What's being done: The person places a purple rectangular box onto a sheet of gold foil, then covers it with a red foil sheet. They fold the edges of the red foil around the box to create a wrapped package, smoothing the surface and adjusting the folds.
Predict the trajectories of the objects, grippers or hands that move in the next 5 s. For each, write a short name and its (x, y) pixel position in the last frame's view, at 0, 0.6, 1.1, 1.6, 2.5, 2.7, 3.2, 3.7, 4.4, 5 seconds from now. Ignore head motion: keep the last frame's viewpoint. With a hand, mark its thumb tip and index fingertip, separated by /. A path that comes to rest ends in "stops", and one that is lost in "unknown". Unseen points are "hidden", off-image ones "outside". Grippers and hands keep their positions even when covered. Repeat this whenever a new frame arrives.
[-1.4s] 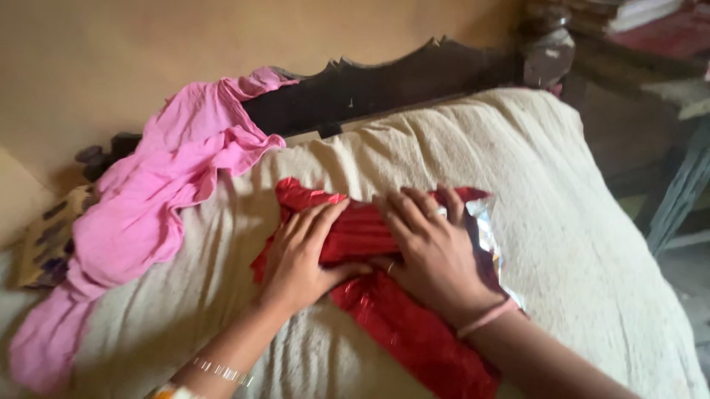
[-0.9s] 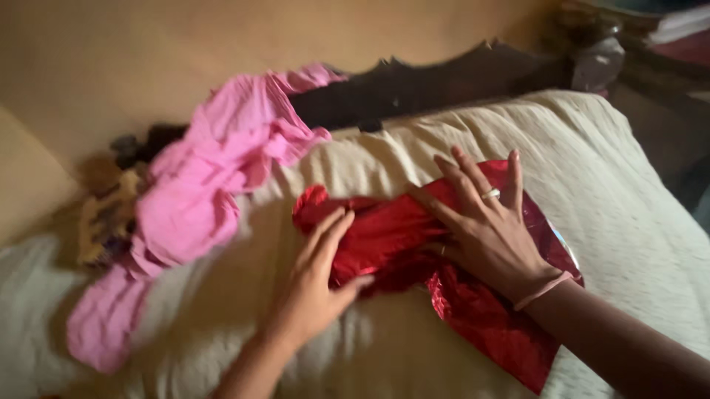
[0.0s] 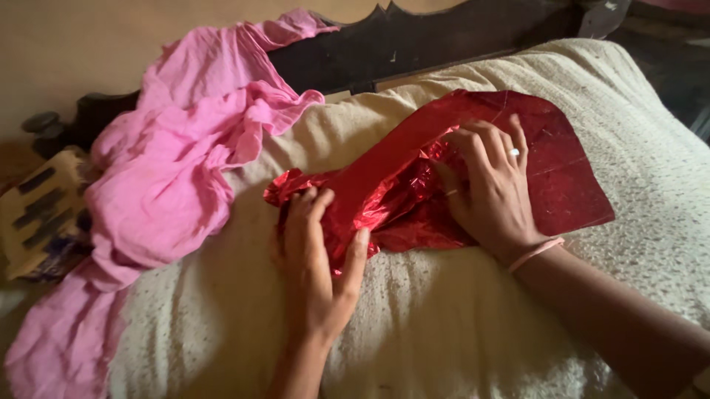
red and silver foil wrapping sheet: (427, 172) (428, 179) (444, 191) (460, 178) (429, 200) (438, 210) (378, 199) (374, 211) (381, 229) (394, 219)
left hand: (363, 242)/(322, 193) (384, 255)/(352, 217) (372, 280)/(377, 208) (441, 273)/(410, 200) (355, 228)/(347, 210) (336, 214)/(356, 213) (281, 218)/(299, 198) (288, 240)/(232, 219) (293, 228)/(256, 209) (269, 199)/(233, 159)
right hand: (436, 166)/(443, 140) (434, 216)/(439, 174) (483, 218)/(476, 175) (477, 251)/(466, 221) (457, 223)/(468, 138) (442, 200)/(474, 124) (409, 229)/(405, 155) (433, 205)/(414, 142) (466, 156)/(505, 86) (504, 137)/(513, 135)

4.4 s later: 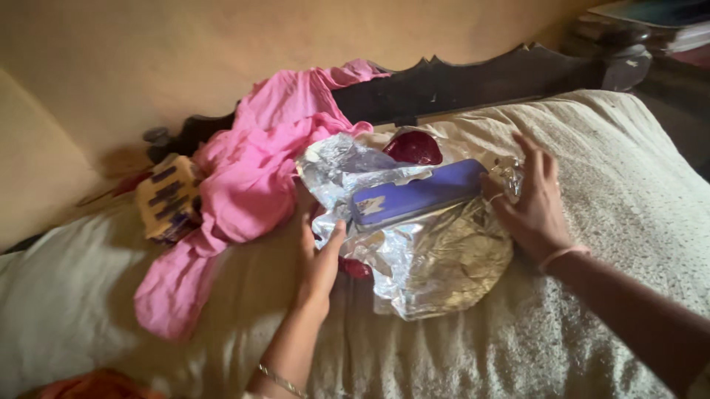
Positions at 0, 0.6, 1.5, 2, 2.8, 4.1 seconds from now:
red and silver foil wrapping sheet: (410, 233) (422, 226) (432, 274) (455, 279) (416, 255) (407, 252)
purple rectangular box: (419, 194) (423, 204) (421, 213) (434, 221) (402, 212) (397, 220)
left hand: (340, 226)/(313, 210) (326, 200)/(304, 168) (404, 245)/(388, 186) (435, 225)/(429, 201) (381, 194)/(348, 161) (382, 195)/(353, 177)
right hand: (483, 179)/(517, 127) (519, 167)/(529, 167) (448, 240)/(447, 190) (468, 247)/(465, 205) (421, 181)/(425, 163) (404, 180)/(421, 173)

